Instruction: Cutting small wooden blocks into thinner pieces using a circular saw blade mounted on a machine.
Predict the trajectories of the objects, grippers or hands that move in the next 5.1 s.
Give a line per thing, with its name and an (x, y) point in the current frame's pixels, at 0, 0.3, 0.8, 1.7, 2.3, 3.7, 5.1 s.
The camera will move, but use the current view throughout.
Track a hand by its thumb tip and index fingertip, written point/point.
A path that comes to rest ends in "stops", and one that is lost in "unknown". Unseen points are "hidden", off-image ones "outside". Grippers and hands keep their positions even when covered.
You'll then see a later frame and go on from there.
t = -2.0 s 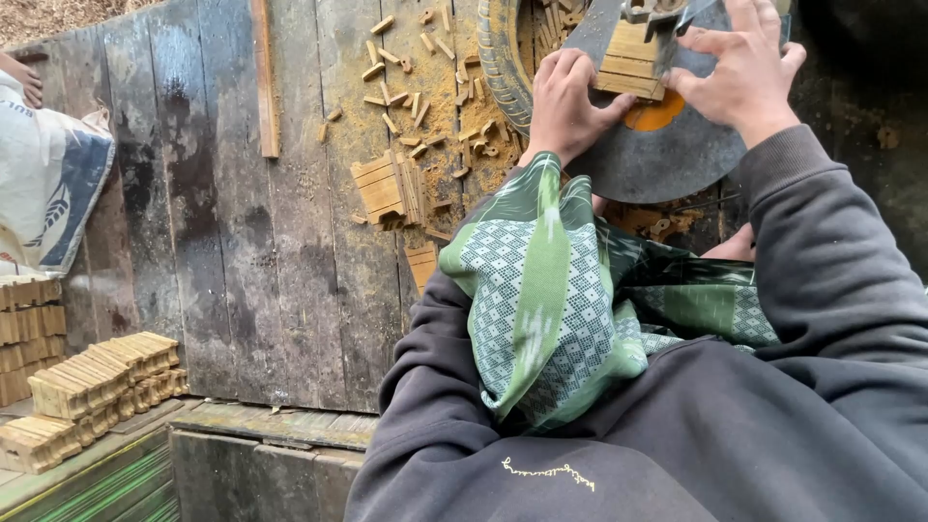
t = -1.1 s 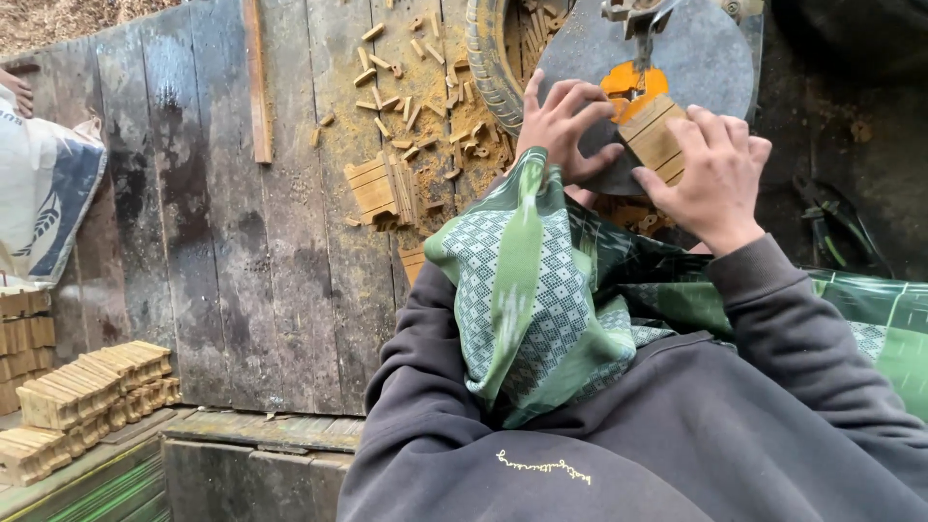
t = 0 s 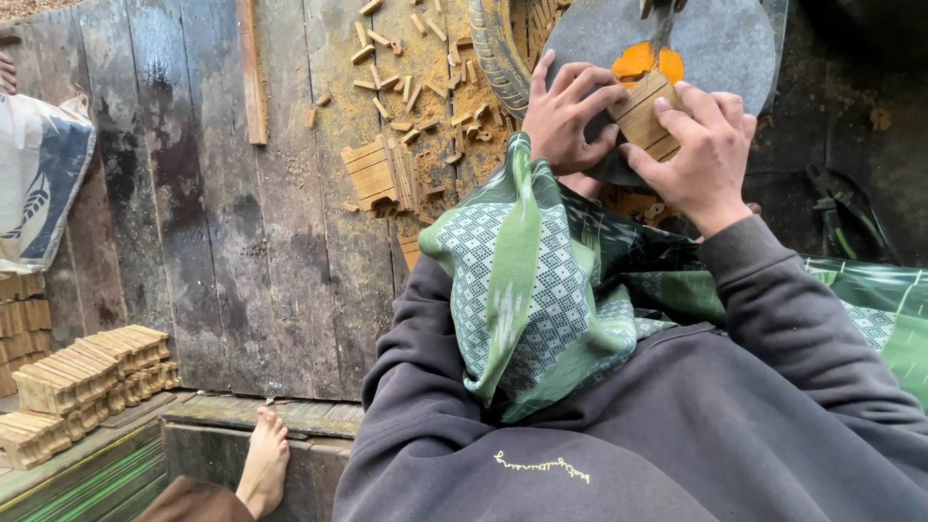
light grooved wooden block: (651, 116) (648, 115) (651, 113) (665, 97) (672, 79) (672, 66) (655, 40)
left hand: (615, 128)/(626, 95) (613, 125)/(623, 93) (614, 125)/(623, 91) (620, 112)/(626, 97) (639, 115)/(641, 56) (639, 101)/(639, 42) (627, 82)/(602, 78)
right hand: (627, 149)/(659, 113) (626, 144)/(655, 111) (626, 142)/(655, 107) (651, 130)/(662, 97) (658, 114)/(668, 74) (658, 100)/(667, 61) (661, 60)/(675, 27)

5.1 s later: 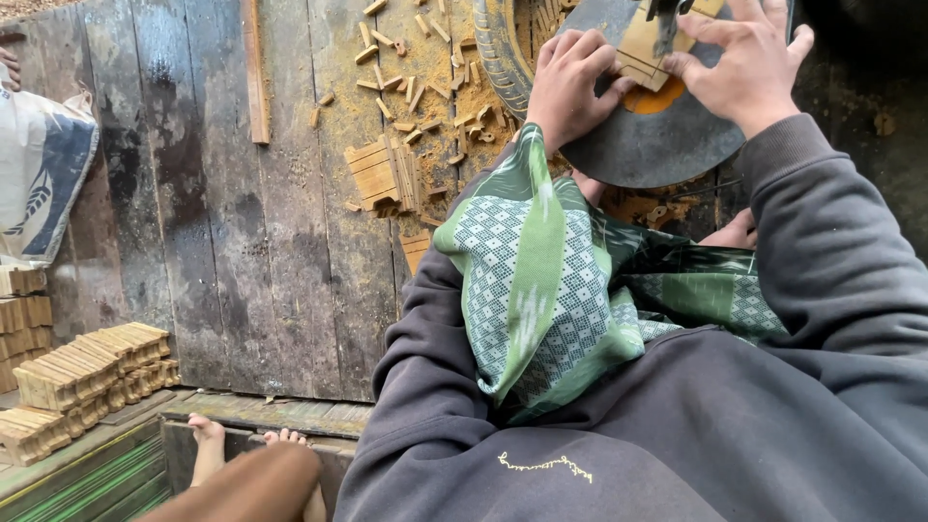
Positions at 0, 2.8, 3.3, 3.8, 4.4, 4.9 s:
light grooved wooden block: (660, 39) (367, 158) stops
dark brown grooved wooden block: hidden hidden hidden hidden (806, 108) (694, 172)
left hand: (632, 81)/(607, 77) (406, 151)/(345, 129) (427, 152)/(366, 139) (442, 151)/(401, 128) (527, 129)/(524, 92) (595, 151)/(595, 105)
right hand: (666, 59)/(681, 26) outside outside unknown

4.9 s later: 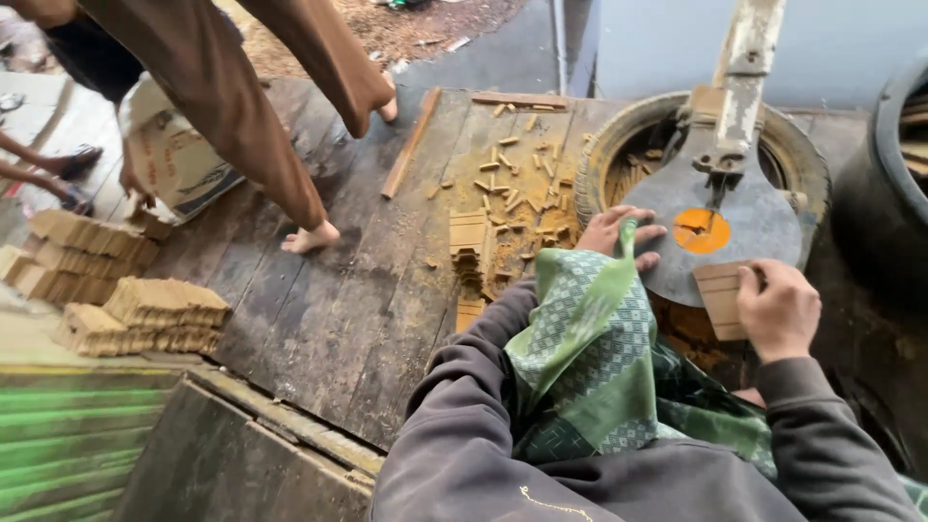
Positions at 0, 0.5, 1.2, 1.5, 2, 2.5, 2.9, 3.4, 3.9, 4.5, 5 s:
dark brown grooved wooden block: (729, 299) (705, 279) (700, 251) (700, 247) (700, 247) (704, 246) (710, 245) (719, 241) (729, 235) stops
left hand: (655, 258)/(662, 228) (670, 230)/(676, 208) (674, 245)/(693, 223) (675, 244)/(691, 223) (675, 242)/(691, 223) (679, 246)/(691, 223) (679, 244)/(692, 222) (684, 254)/(701, 218) (702, 258)/(707, 208) (704, 255)/(708, 204) (705, 252)/(708, 200)
right hand: (743, 271)/(746, 271) (678, 290)/(720, 266) (676, 270)/(710, 242) (680, 265)/(710, 238) (679, 264)/(709, 239) (684, 264)/(710, 239) (688, 265)/(713, 239) (710, 268)/(719, 237) (711, 258)/(723, 230) (712, 253)/(724, 225) (714, 248)/(724, 219)

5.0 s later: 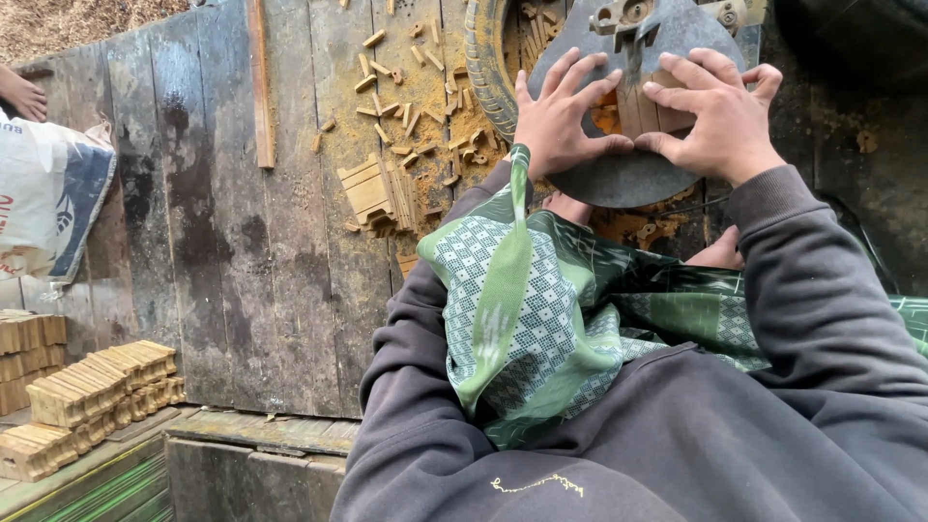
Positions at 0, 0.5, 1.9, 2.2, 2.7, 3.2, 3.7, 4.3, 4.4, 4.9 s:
dark brown grooved wooden block: (655, 106) (654, 99) (646, 84) (645, 82) (643, 74) (609, 71) (642, 34) (682, 127) (674, 146) (651, 182)
left hand: (632, 146)/(620, 73) (629, 141)/(619, 67) (626, 125)/(614, 55) (627, 123)/(615, 54) (613, 111)/(602, 63) (600, 106)/(562, 104) (550, 95)/(544, 94) (576, 127)/(565, 107) (593, 143)/(578, 117) (621, 185)/(620, 135)
right hand: (641, 140)/(645, 96) (639, 136)/(643, 90) (635, 127)/(645, 83) (635, 125)/(645, 82) (644, 95)/(646, 75) (646, 64)/(651, 61) (676, 29)/(679, 8) (698, 136)/(706, 114) (689, 152)/(696, 132) (670, 180)/(671, 171)

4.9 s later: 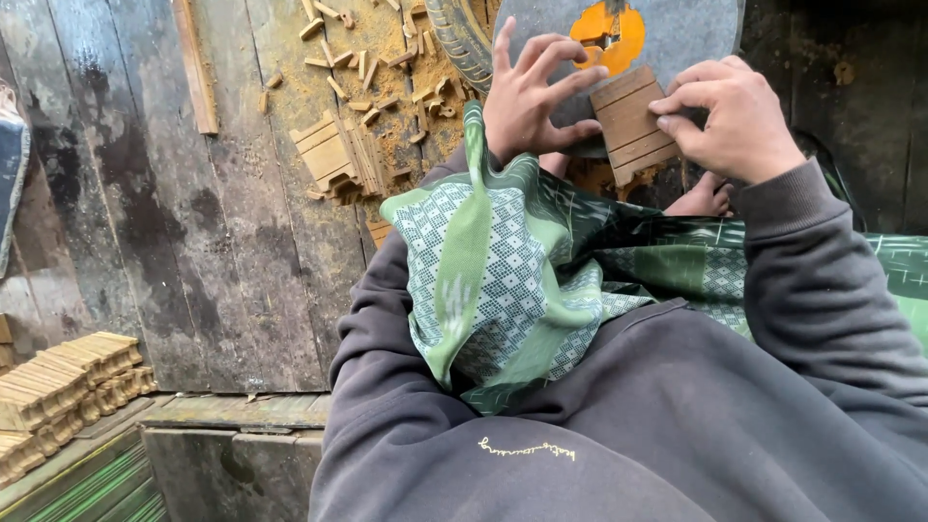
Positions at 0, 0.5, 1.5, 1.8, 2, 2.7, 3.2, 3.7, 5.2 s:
dark brown grooved wooden block: (635, 125) (624, 101) (605, 90) (604, 89) (603, 89) (604, 84) (617, 76) (635, 59) (634, 33)
left hand: (604, 129)/(602, 72) (597, 110)/(595, 65) (581, 108)/(579, 62) (577, 110)/(579, 61) (575, 108)/(579, 61) (579, 105)/(579, 54) (570, 84)/(582, 57) (596, 90)/(599, 22) (606, 71)/(590, 10)
right hand: (655, 122)/(656, 112) (589, 149)/(630, 82) (583, 126)/(611, 82) (580, 128)/(610, 83) (580, 126)/(607, 84) (580, 117)/(608, 77) (597, 116)/(616, 72) (623, 98)/(629, 54) (618, 69)/(628, 25)

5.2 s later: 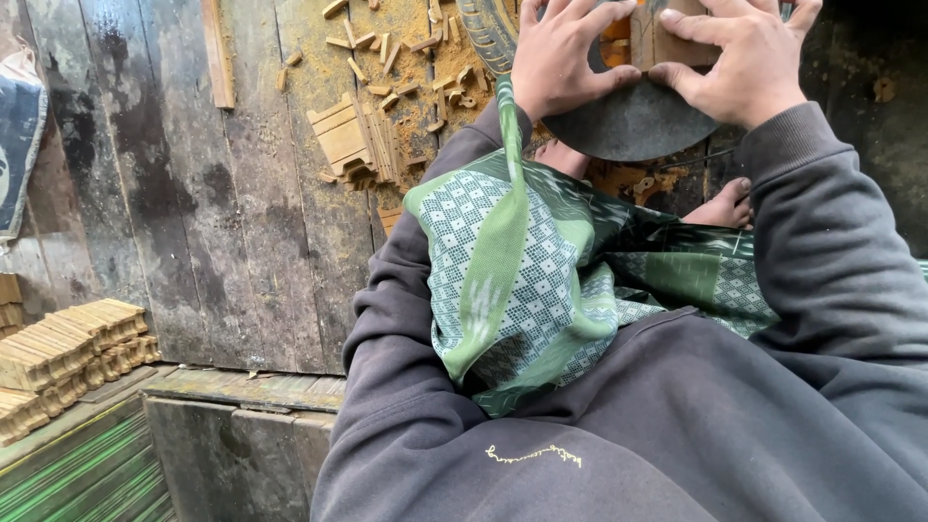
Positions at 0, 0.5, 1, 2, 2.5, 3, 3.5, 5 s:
dark brown grooved wooden block: (674, 32) (675, 27) (671, 55) (661, 72) (656, 74) (656, 74) (660, 67) (674, 37)
left hand: (641, 70)/(631, 4) (640, 65)/outside (636, 93)/(628, 27) (621, 85)/(621, 63) (616, 80)/(617, 66) (612, 81)/(614, 65) (617, 81)/(616, 61) (639, 78)/(636, 9)
right hand: (654, 69)/(669, 22) (652, 67)/(666, 22) (654, 92)/(667, 49) (625, 108)/(663, 67) (618, 108)/(660, 69) (618, 103)/(659, 70) (624, 97)/(660, 64) (643, 80)/(664, 39)

